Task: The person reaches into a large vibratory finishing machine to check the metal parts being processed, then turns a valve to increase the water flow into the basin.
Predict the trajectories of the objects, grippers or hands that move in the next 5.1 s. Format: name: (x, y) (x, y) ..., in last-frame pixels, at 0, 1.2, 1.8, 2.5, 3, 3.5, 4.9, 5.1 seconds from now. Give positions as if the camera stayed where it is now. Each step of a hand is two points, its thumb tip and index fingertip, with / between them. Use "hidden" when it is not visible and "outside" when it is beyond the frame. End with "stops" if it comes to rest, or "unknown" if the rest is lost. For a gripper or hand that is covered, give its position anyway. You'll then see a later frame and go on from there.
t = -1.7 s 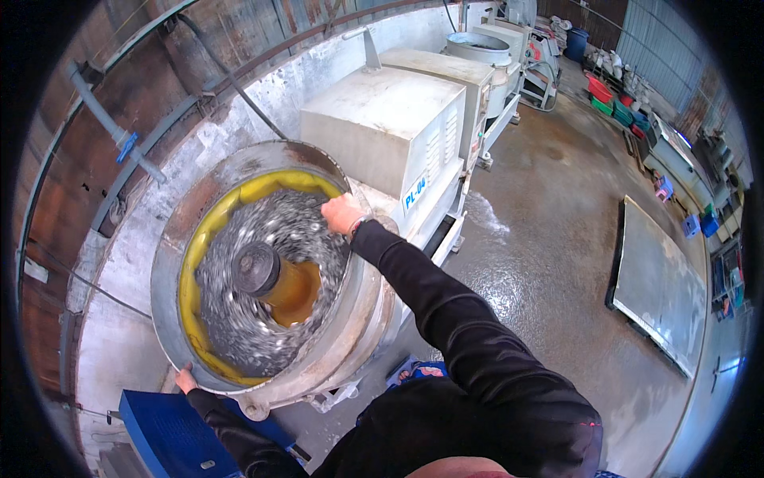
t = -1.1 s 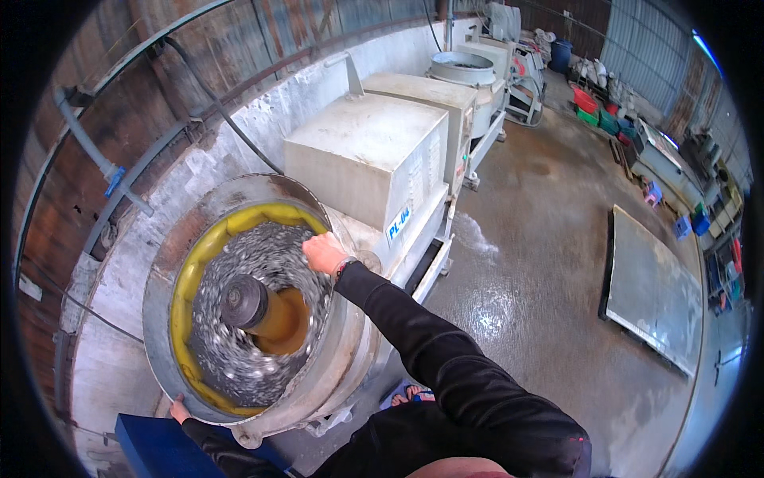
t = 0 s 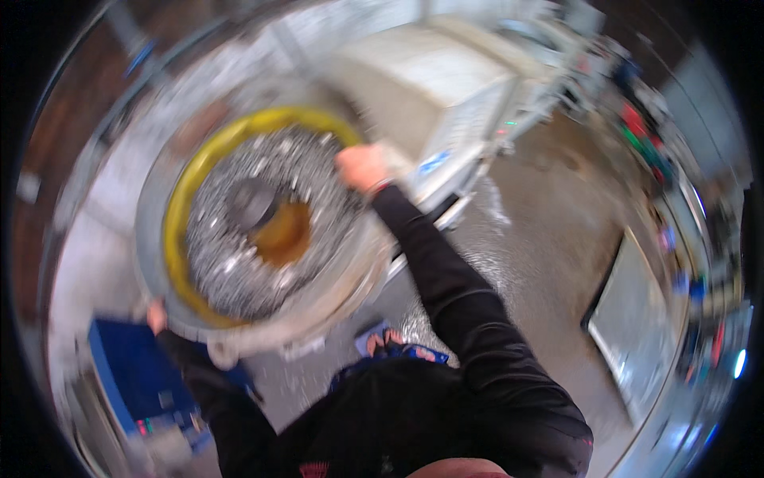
left hand: (159, 294)/(160, 294) (172, 272)/(167, 269) (166, 253)/(164, 255) (167, 271)/(167, 272) (171, 268)/(165, 267) (170, 270)/(168, 267) (171, 278)/(163, 274) (173, 276)/(165, 271)
right hand: (347, 167)/(350, 167) (380, 166)/(379, 159) (380, 155)/(378, 148) (373, 159)/(372, 151) stops

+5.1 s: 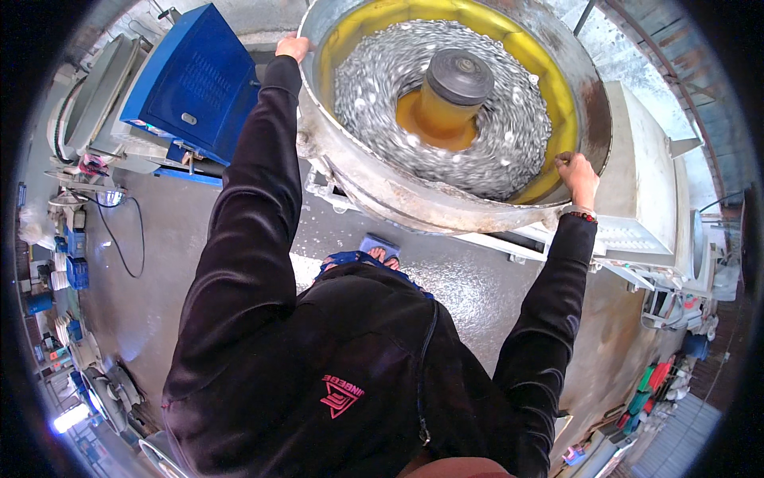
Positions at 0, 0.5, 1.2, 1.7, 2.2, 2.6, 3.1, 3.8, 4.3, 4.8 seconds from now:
right hand: (559, 162)/(562, 157) (559, 161)/(563, 157) (552, 164)/(558, 147) outside unknown

